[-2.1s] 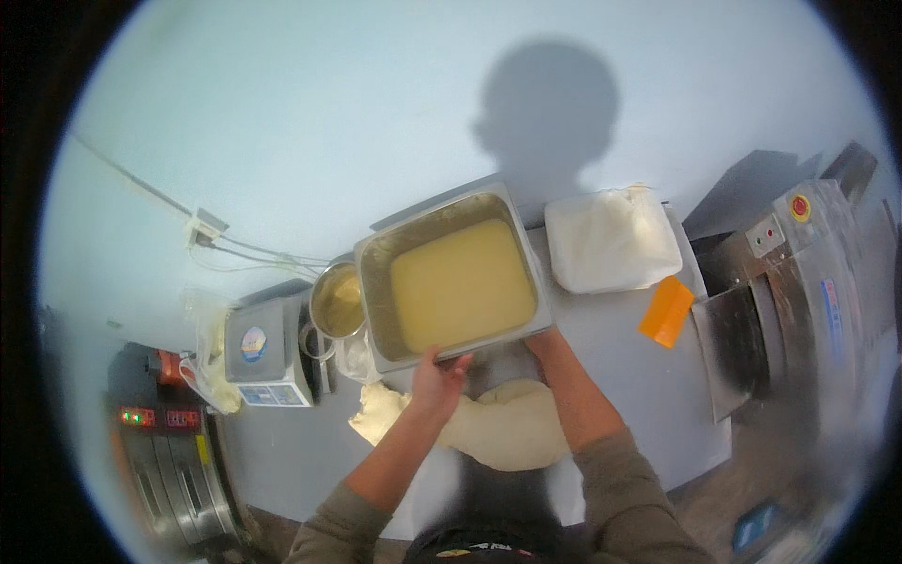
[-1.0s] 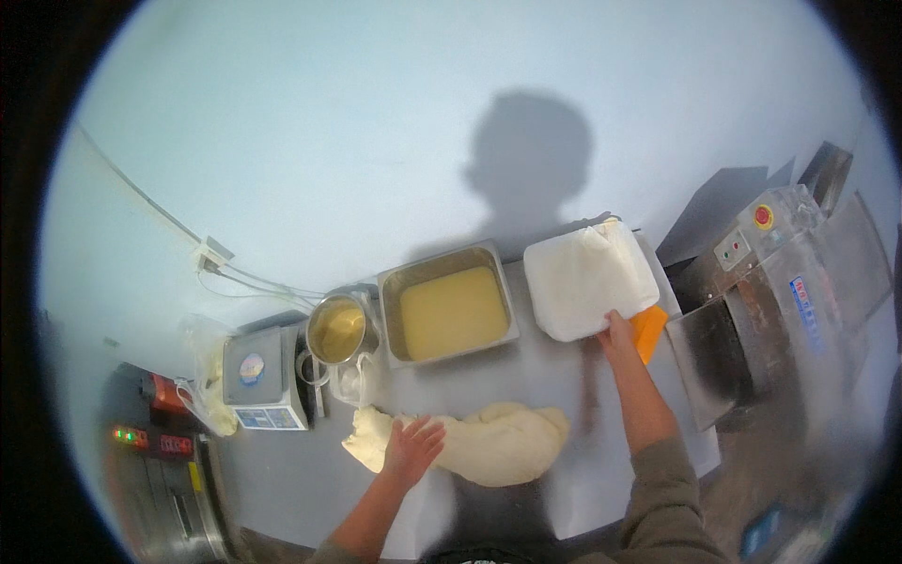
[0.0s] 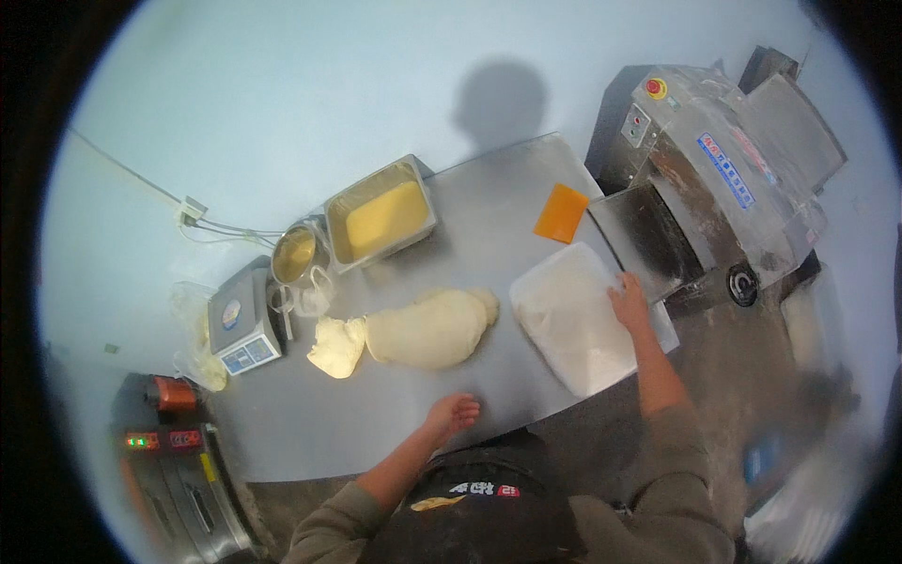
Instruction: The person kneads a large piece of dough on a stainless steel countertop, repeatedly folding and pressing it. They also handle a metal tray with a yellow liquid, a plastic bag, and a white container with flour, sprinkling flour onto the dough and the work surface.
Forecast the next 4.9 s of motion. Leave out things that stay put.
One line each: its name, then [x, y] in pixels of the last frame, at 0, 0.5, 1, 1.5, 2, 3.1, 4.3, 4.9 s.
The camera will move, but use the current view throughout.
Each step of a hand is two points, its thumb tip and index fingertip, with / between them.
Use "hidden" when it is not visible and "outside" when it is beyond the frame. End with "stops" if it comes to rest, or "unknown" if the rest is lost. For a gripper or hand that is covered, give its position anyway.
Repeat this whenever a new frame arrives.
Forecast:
white plastic flour container: [581, 319] [587, 312] [587, 312] [587, 312] [587, 312] [587, 319] [577, 295] [561, 298]
large translucent white plastic bag: [578, 317] [580, 310] [575, 338] [584, 325] [587, 317] [595, 310] [564, 282] [566, 282]
left hand: [462, 395]/[473, 398] [446, 413]/[457, 414] [453, 419]/[463, 418] [554, 371]/[562, 363] [528, 320]/[519, 303] [557, 341]/[555, 345] [532, 337]/[533, 326] [514, 326]/[515, 322]
right hand: [611, 290]/[624, 276] [559, 345]/[557, 336] [603, 378]/[611, 376] [555, 409]/[566, 406] [612, 394]/[620, 373] [627, 387]/[634, 373] [642, 284]/[628, 281] [604, 260]/[607, 249]

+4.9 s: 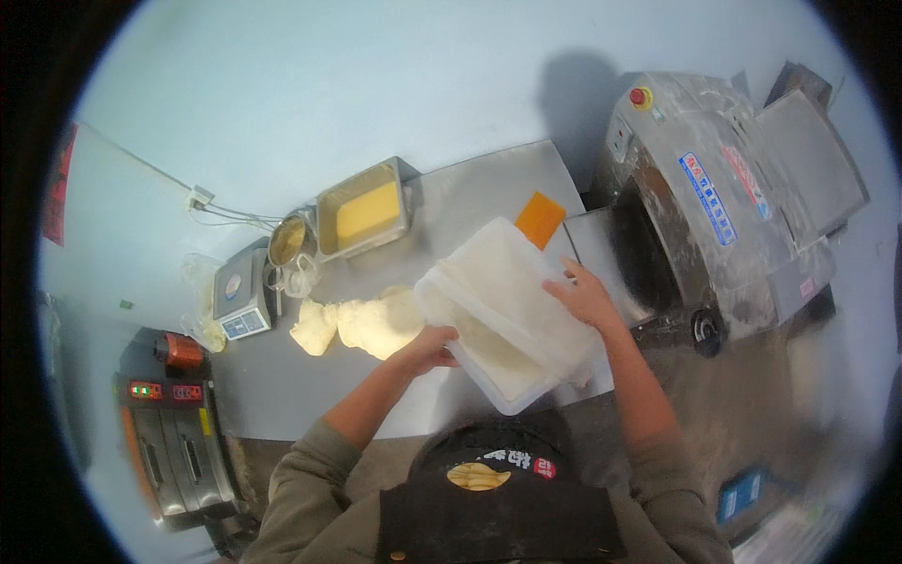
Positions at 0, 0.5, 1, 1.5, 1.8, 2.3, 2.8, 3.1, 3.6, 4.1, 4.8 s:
white plastic flour container: [505, 314] [491, 332] [439, 350] [415, 370] [419, 368] [427, 355] [418, 363] [406, 368] [394, 372] [386, 381] [387, 386]
large translucent white plastic bag: [519, 298] [586, 278] [528, 240] [471, 146] [477, 186] [472, 195] stops
left hand: [457, 334]/[464, 329] [446, 345]/[453, 342] [405, 383]/[413, 378] [395, 411]/[402, 404] [400, 414]/[408, 409] [410, 402]/[416, 396] [407, 410]/[420, 407] [397, 415]/[409, 411] [390, 419]/[403, 416] [380, 428]/[392, 424] [380, 430]/[392, 426]
right hand: [553, 282]/[564, 269] [649, 209]/[640, 222] [492, 160]/[500, 171] [531, 96]/[537, 101] [538, 140]/[554, 125] [407, 361]/[392, 329] [408, 391]/[388, 373] [400, 368]/[377, 346] [399, 413]/[385, 376] [372, 391]/[355, 385] [370, 415]/[350, 419]

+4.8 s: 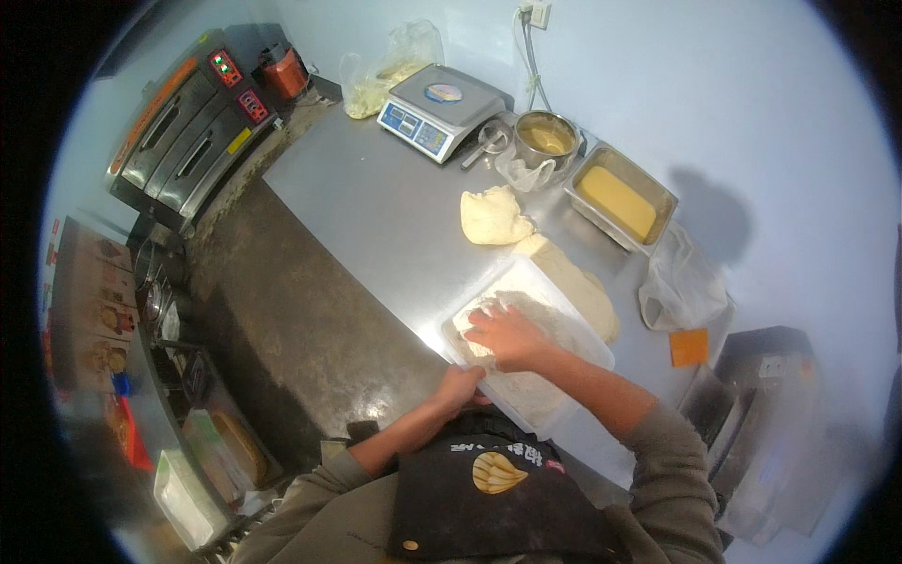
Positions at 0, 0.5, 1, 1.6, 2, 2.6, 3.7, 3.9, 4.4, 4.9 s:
white plastic flour container: [527, 343] [527, 342] [539, 347] [545, 346] [550, 354] [556, 362] [583, 374] [592, 384] [618, 415] [607, 411]
left hand: [483, 369]/[488, 372] [481, 371]/[485, 374] [496, 372]/[497, 370] [502, 370]/[503, 370] [505, 376]/[504, 372] [511, 383]/[508, 383] [538, 389]/[536, 386] [550, 400]/[547, 398] [587, 433]/[583, 432] [580, 434]/[578, 436]
right hand: [496, 353]/[471, 336] [548, 363]/[531, 337] [528, 339]/[539, 320] [575, 377]/[592, 352] [542, 400]/[566, 373] [541, 352]/[537, 317] [568, 373]/[570, 347] [595, 394]/[602, 371] [614, 404]/[624, 378] [577, 413]/[576, 391]

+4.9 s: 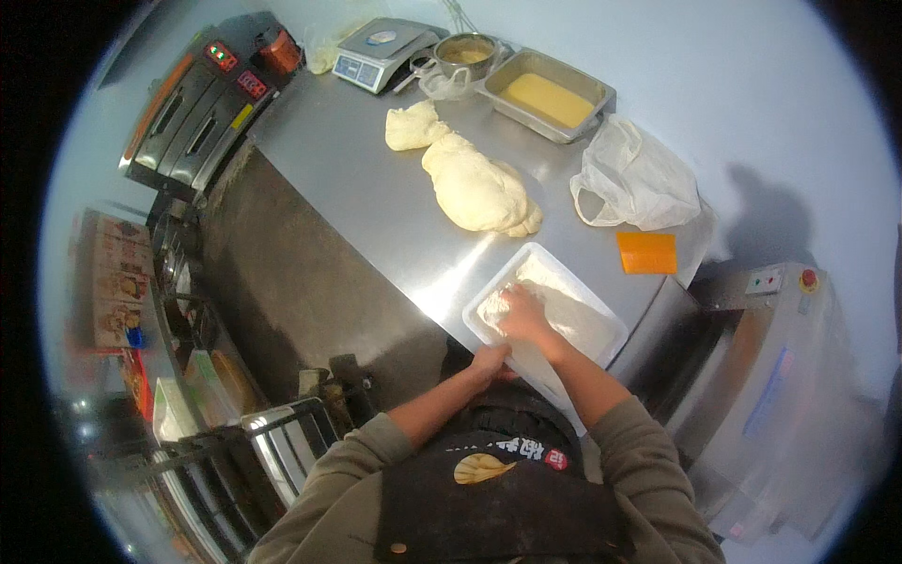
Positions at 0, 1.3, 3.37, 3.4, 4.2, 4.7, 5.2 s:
left hand: [508, 347]/[511, 352] [489, 289]/[485, 295] [492, 293]/[478, 295] [493, 294]/[478, 296] [488, 302]/[475, 309] [491, 318]/[479, 316] [489, 317]/[478, 316]
right hand: [502, 319]/[502, 295] [541, 387]/[535, 377] [538, 347]/[546, 322] [535, 345]/[545, 321] [525, 306]/[539, 285] [559, 301]/[586, 298] [542, 328]/[556, 303]

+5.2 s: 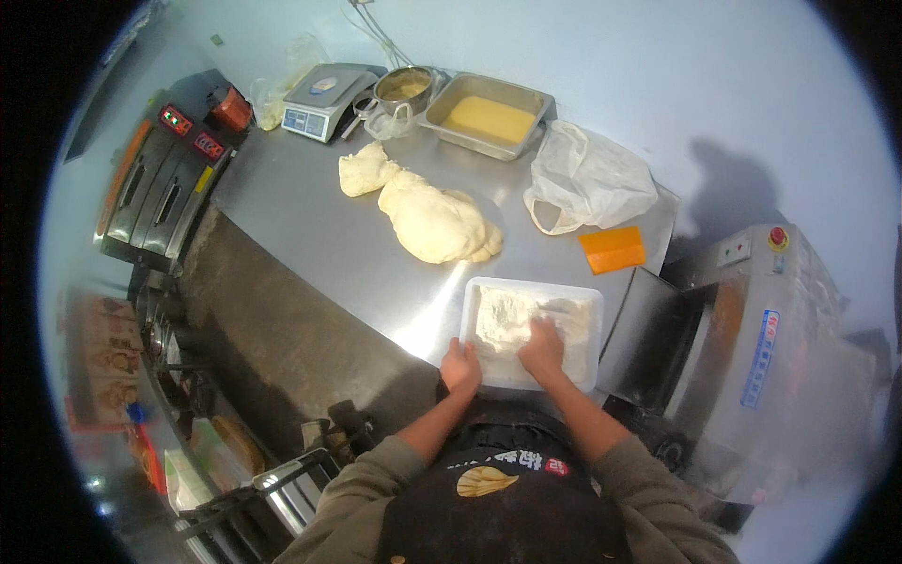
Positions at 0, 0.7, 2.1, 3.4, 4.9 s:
left hand: [469, 342]/[459, 344] [472, 352]/[462, 353] [474, 357]/[463, 358] stops
right hand: [523, 343]/[531, 316] [546, 319]/[560, 309] [547, 365]/[565, 341] [498, 345]/[513, 340] [497, 350]/[499, 336]

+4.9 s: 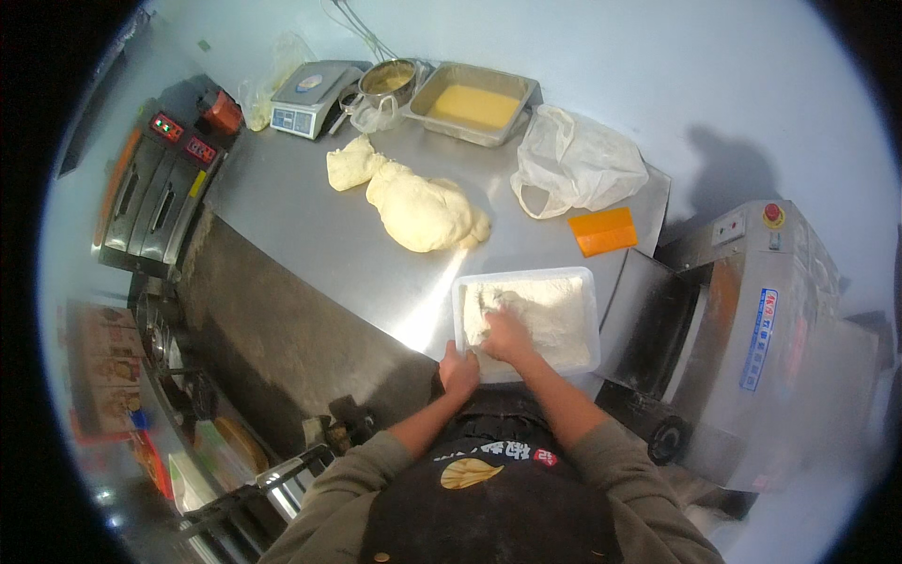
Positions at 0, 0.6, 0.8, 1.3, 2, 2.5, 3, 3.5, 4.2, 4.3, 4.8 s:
left hand: [470, 351]/[458, 347] [470, 350]/[459, 347] [471, 351]/[459, 346] [470, 352]/[461, 350] [471, 351]/[458, 341] [470, 352]/[461, 345] [470, 351]/[459, 337] [464, 342]/[454, 328] [459, 330]/[453, 324] [459, 326]/[454, 318] [458, 345]/[455, 333]
right hand: [489, 338]/[491, 323] [537, 318]/[553, 304] [512, 313]/[531, 295] [547, 304]/[562, 296] [484, 305]/[491, 293] [502, 337]/[498, 321] [501, 310]/[508, 289] [476, 327]/[481, 304] [539, 315]/[533, 300] [525, 312]/[523, 296] [470, 324]/[477, 305]

